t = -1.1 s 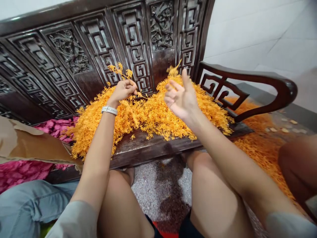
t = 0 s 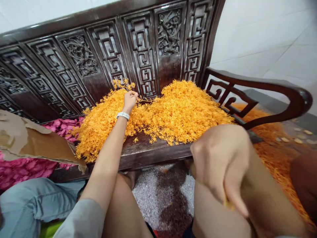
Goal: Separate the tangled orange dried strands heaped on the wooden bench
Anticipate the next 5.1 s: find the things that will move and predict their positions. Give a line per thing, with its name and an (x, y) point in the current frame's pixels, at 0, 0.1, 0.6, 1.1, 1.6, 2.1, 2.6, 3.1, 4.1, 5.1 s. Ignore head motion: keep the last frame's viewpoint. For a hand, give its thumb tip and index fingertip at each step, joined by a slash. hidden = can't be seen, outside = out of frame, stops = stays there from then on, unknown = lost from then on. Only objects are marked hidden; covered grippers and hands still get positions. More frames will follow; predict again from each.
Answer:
orange branched sprig: (130, 91) (131, 87) (139, 85) (136, 81) (135, 91) (146, 81) (164, 106) (164, 110) (147, 97) (146, 99)
left hand: (137, 95)/(137, 96) (136, 91)/(137, 92) (149, 92)/(146, 93) (143, 92)/(143, 92) (142, 91)/(140, 92) (158, 91)/(155, 92) (162, 107)/(159, 110) (159, 113)/(158, 114) (142, 101)/(142, 103) (143, 103)/(141, 103)

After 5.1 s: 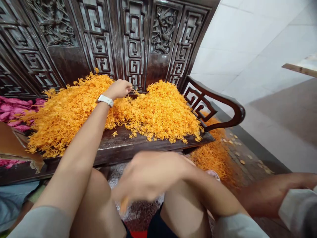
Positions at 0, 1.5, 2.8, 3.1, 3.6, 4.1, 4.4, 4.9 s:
orange branched sprig: (133, 91) (148, 92) (136, 79) (141, 83) (149, 94) (156, 99) (133, 76) (126, 62)
left hand: (128, 94)/(127, 94) (148, 97)/(142, 101) (131, 87)/(131, 92) (134, 88)/(134, 93) (140, 95)/(142, 98) (148, 99)/(149, 101) (134, 76)/(134, 82) (117, 48)/(122, 50)
right hand: (133, 200)/(138, 200) (168, 92)/(169, 93) (167, 106)/(159, 118) (159, 101)/(157, 104) (164, 100)/(169, 96) (165, 101)/(166, 104) (143, 203)/(149, 215) (152, 102)/(148, 104)

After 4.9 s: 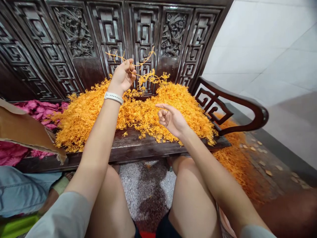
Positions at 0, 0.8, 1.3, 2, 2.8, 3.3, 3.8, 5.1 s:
orange branched sprig: (138, 70) (174, 82) (131, 73) (171, 85) hidden hidden (147, 80) (133, 80)
left hand: (130, 59)/(135, 60) (172, 72)/(170, 77) (124, 67)/(122, 64) (174, 82)/(174, 83) unknown
right hand: (161, 106)/(157, 108) (187, 98)/(182, 101) (163, 159)/(166, 159) (177, 100)/(173, 103) (140, 161)/(137, 166) (178, 100)/(177, 105) (159, 116)/(160, 111) (149, 124)/(143, 132)

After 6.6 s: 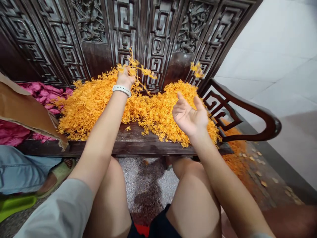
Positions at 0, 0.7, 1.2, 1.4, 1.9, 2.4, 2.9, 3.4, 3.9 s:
orange branched sprig: (134, 69) (168, 78) (158, 76) (156, 75) (146, 73) (148, 75) (164, 81) (171, 78) hidden
left hand: (125, 64)/(125, 58) (169, 72)/(169, 72) (160, 68)/(160, 70) (157, 68)/(157, 69) (145, 67)/(144, 66) (147, 71)/(146, 69) (165, 72)/(164, 76) (173, 80)/(175, 84) unknown
right hand: (192, 96)/(177, 103) (160, 106)/(154, 109) (149, 111)/(148, 113) (148, 113)/(148, 118) (141, 132)/(149, 141) (161, 108)/(168, 110) (174, 103)/(196, 86) (173, 103)/(169, 106) (171, 102)/(173, 110)

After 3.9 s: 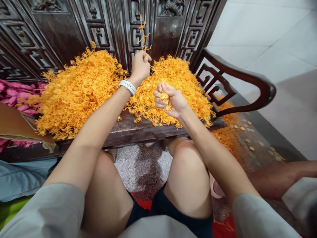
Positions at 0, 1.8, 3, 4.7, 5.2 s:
orange branched sprig: hidden (109, 34) (147, 45) hidden (156, 7)
right hand: (157, 80)/(161, 90) (162, 85)/(158, 86) (159, 83)/(164, 93) (184, 89)/(170, 74) (153, 99)/(161, 117)

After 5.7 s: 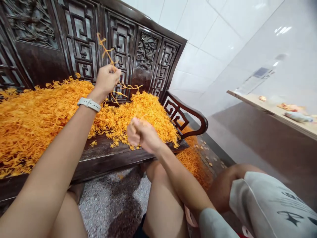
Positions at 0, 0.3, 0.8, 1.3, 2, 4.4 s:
orange branched sprig: (146, 86) (155, 97) (159, 114) (112, 71) (140, 92) hidden
right hand: (129, 124)/(132, 139) (148, 117)/(149, 126) (147, 118)/(154, 131) (158, 153)/(148, 160) (148, 109)/(143, 114) (180, 157)/(182, 161)

